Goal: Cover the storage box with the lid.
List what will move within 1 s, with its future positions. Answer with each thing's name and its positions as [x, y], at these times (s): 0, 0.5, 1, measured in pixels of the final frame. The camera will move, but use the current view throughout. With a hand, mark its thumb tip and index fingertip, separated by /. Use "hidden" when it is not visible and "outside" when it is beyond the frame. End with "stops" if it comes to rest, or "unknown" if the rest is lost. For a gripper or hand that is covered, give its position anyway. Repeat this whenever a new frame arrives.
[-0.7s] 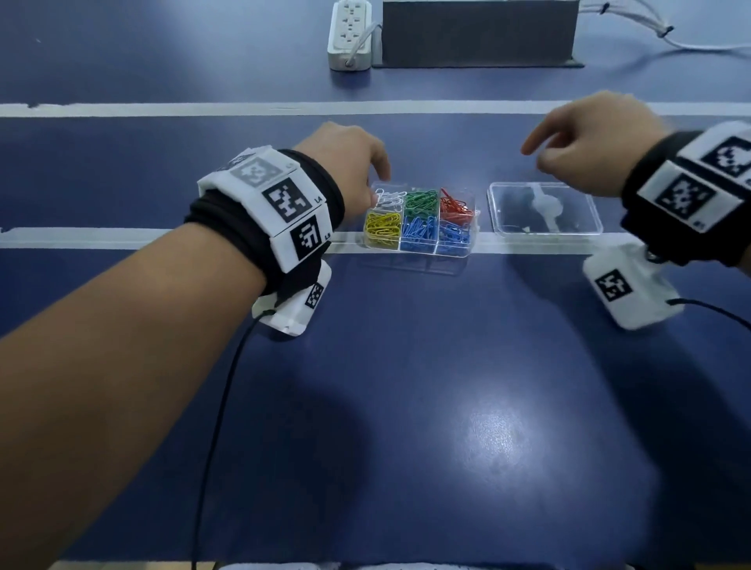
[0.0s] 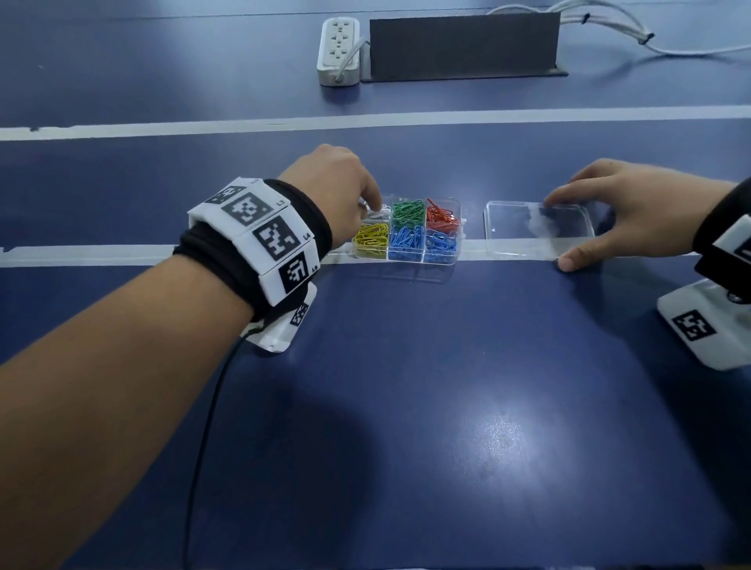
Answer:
clear plastic lid: [540, 229] [434, 193] [405, 225]
left hand: [367, 197]/[383, 195] [363, 269]/[364, 194] [366, 263]/[367, 193]
right hand: [556, 273]/[539, 215] [443, 236]/[448, 178] [411, 254]/[418, 197]

